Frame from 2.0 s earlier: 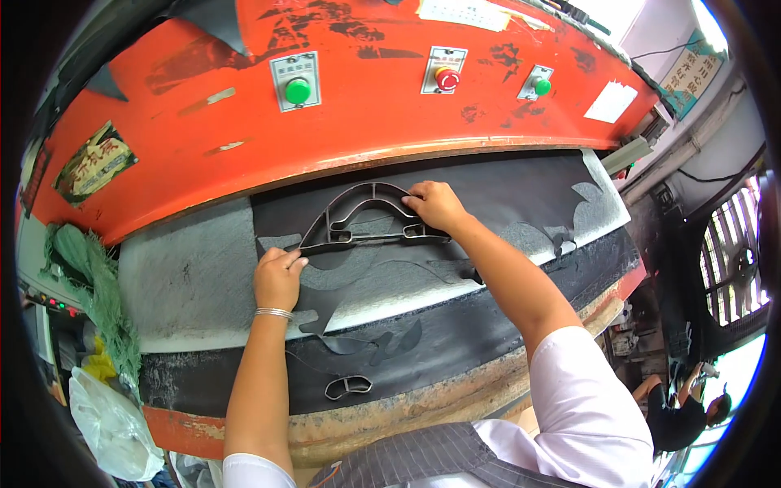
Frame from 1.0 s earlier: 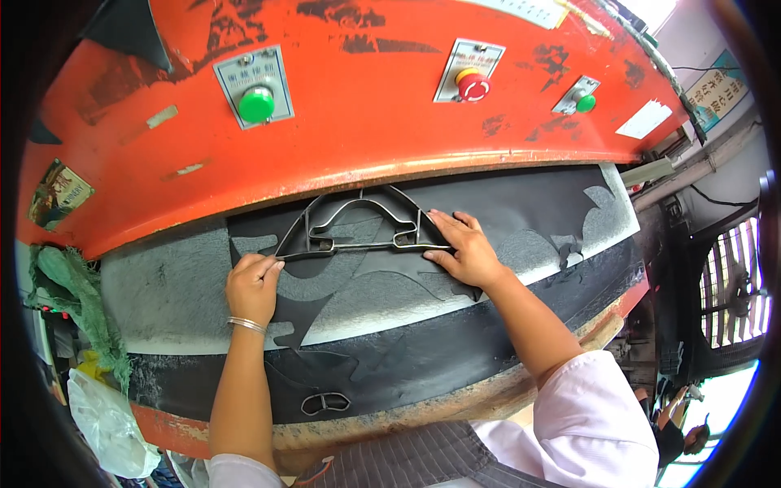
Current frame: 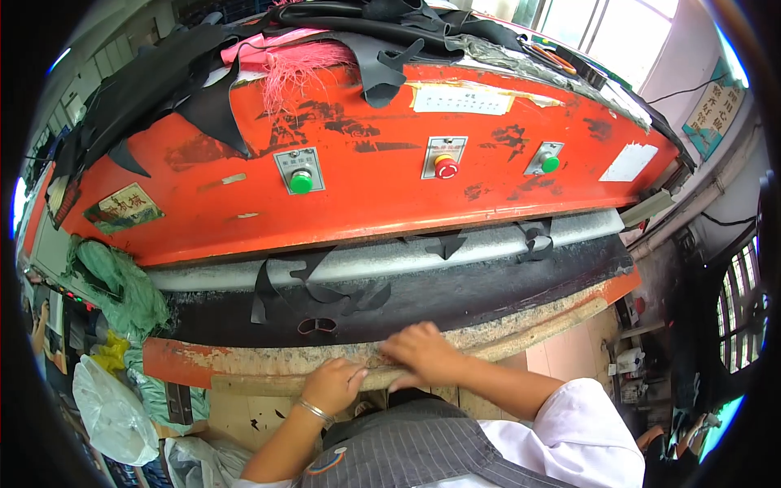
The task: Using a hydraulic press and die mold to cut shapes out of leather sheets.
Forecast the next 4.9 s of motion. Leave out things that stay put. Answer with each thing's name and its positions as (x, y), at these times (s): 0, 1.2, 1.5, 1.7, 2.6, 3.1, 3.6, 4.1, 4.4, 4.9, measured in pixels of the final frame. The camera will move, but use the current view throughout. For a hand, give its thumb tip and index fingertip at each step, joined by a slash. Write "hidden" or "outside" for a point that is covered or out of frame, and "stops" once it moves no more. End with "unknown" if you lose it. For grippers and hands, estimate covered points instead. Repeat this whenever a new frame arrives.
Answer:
large arch-shaped metal cutting die: hidden (369, 222) (378, 264) (400, 235) (440, 222) (447, 223) (457, 228) (459, 224) (461, 222) (464, 218)
left hand: (366, 372)/(361, 371) (329, 215)/(332, 202) (328, 289)/(335, 268) (373, 309)/(358, 286) (416, 256)/(410, 244) (418, 258)/(412, 246) (376, 233)/(373, 232) (414, 293)/(404, 303) (460, 351)/(453, 350) (467, 354)/(454, 357)
right hand: (396, 378)/(388, 338) (335, 297)/(339, 284) (354, 283)/(364, 266) (369, 288)/(371, 257) (466, 251)/(460, 218) (472, 249)/(480, 235) (508, 209)/(528, 181) (491, 287)/(487, 264) (484, 365)/(472, 342) (455, 258)/(444, 254)

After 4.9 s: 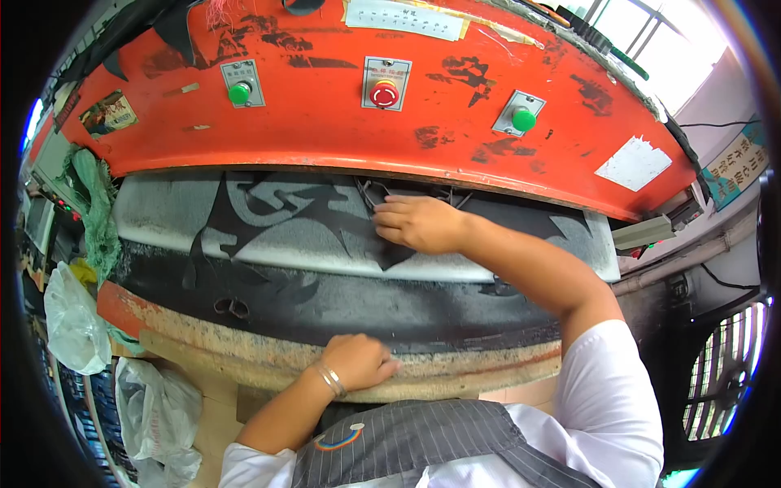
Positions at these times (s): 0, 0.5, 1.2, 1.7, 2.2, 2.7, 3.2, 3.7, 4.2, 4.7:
large arch-shaped metal cutting die: (415, 198) (447, 193) (438, 198) (443, 194) (447, 202) (438, 206) (428, 210) (419, 213) (424, 379) (352, 456)
left hand: (389, 361)/(374, 360) (371, 270)/(367, 248) (366, 215)/(364, 206) (365, 210)/(361, 206) (259, 127)/(260, 139) (379, 314)/(370, 317) (401, 352)/(393, 354) (393, 385)/(387, 387) (314, 361)/(345, 346) (316, 455)/(332, 440)
right hand: (398, 244)/(386, 237) (446, 167)/(442, 157) (472, 210)/(479, 187) (476, 232)/(486, 202) (494, 180)/(521, 154) (436, 326)/(443, 295) (422, 373)/(420, 351) (427, 239)/(447, 201) (448, 355)/(439, 345) (397, 483)/(363, 429)

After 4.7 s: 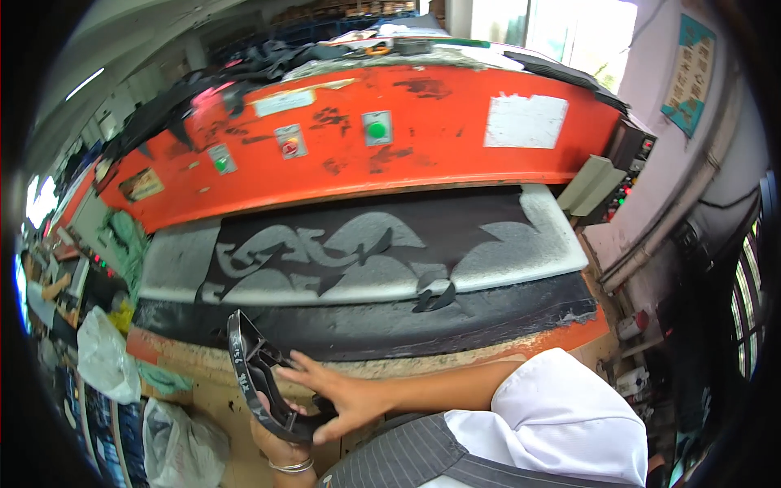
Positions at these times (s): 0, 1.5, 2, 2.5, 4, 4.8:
large arch-shaped metal cutting die: (271, 381) (337, 309) (450, 196) (454, 191) (445, 188) (445, 188)
left hand: (258, 394)/(274, 387) outside (330, 279)/(323, 272) (419, 238)/(411, 224) (296, 223)/(279, 214) (405, 335)/(403, 335)
right hand: (321, 435)/(284, 362) (398, 349)/(374, 319) (460, 233)/(449, 216) (483, 207)/(480, 185) (463, 213)/(473, 196) (452, 356)/(442, 331)

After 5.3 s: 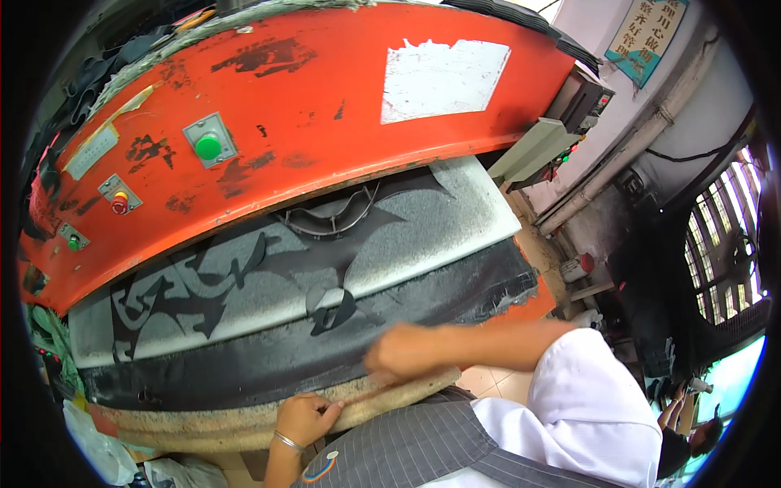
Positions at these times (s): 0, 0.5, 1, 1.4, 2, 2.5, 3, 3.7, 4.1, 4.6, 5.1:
large arch-shaped metal cutting die: (330, 212) (342, 212) (392, 196) (369, 201) (413, 211) (370, 199) (385, 187) (383, 184) (383, 195) stops
curved black leather cutout: hidden hidden hidden (317, 251) (376, 389) (350, 359) stops
left hand: (339, 402)/(330, 404) (338, 293)/(333, 271) (339, 292)/(333, 270) (333, 256)/(308, 233) (367, 401)/(363, 381) (315, 260)/(305, 245) (315, 239)/(310, 236) (318, 240)/(312, 237) (177, 247)/(163, 243) (155, 309)/(151, 305) (337, 392)/(332, 394)
right hand: (385, 374)/(378, 362) (317, 252)/(311, 250) (411, 167)/(412, 162) (394, 185)/(397, 181) (438, 195)/(439, 191) (396, 178)/(401, 173) (423, 205)/(423, 178) (426, 207)/(427, 180) (373, 228)/(384, 191) (272, 263)/(280, 243) (401, 392)/(392, 369)

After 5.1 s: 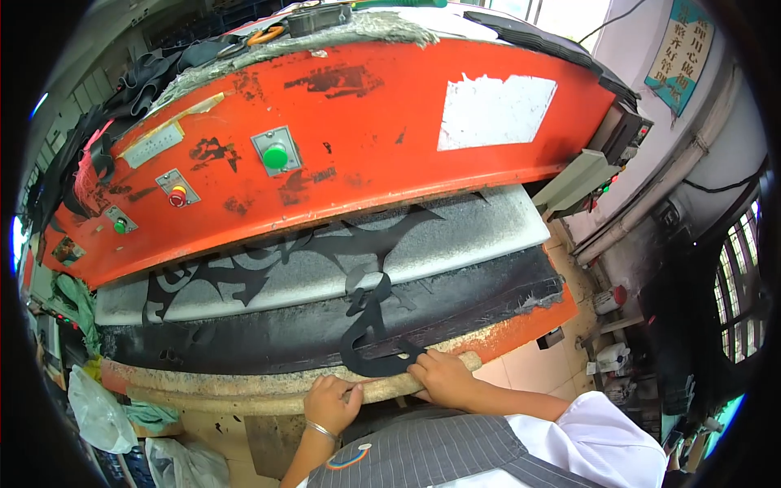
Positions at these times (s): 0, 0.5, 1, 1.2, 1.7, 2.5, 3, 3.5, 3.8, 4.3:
large arch-shaped metal cutting die: (423, 205) (423, 205) (430, 232) (466, 296) (415, 382) (290, 408) (289, 417) stops
small curved metal cutting die: (170, 356) (170, 356) (170, 356) (170, 356) (170, 356) (170, 356) (170, 356) (199, 391) (166, 344) (158, 319)
curved black leather cutout: (364, 342) (374, 370) (357, 382) (345, 381) (381, 370) (108, 402) outside hidden hidden hidden
second curved black leather cutout: hidden hidden hidden hidden (408, 358) (122, 397) outside hidden hidden hidden
left hand: (357, 388)/(353, 389) (368, 398)/(347, 385) (340, 397)/(333, 397) (341, 379)/(329, 370) (401, 374)/(373, 345) (121, 402)/(118, 394) outside outside (167, 465)/(166, 463) (180, 328)/(169, 304)
right hand: (419, 396)/(414, 371) (428, 262)/(433, 242) (447, 255)/(454, 249) (480, 302)/(477, 307) (434, 385)/(427, 385) (323, 424)/(333, 406) (232, 346)/(214, 363) (223, 386)/(209, 389) (183, 355)/(190, 340) (186, 332)/(180, 306)

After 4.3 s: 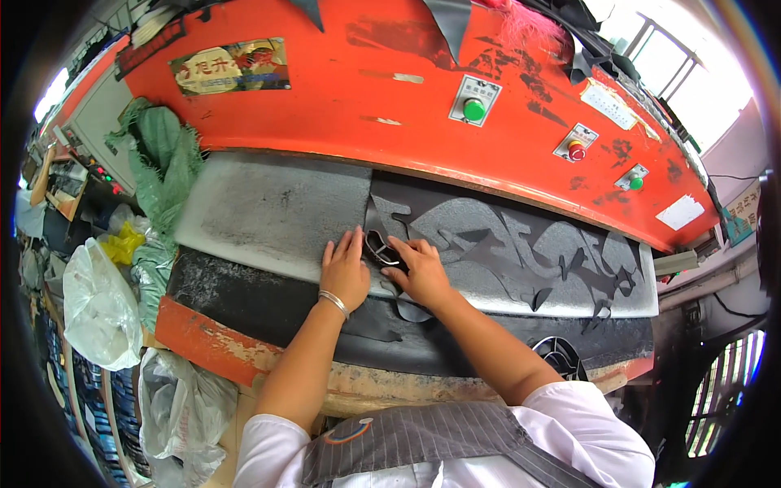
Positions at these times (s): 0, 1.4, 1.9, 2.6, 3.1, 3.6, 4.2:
small curved metal cutting die: (382, 249) hidden (398, 220) (499, 234) (491, 240) (477, 233) (514, 234)
left hand: (359, 263)/(354, 227) (494, 315)/(483, 319) (447, 372)/(436, 376) (427, 353)/(422, 354) (448, 242)/(453, 229) (450, 238)/(452, 221) (471, 158)/(463, 161)
right hand: (386, 273)/(393, 237) (593, 182)/(589, 161) (390, 233)/(399, 223) (475, 242)/(490, 229) (491, 252)/(482, 235) (477, 251)/(485, 221) (630, 195)/(651, 193)

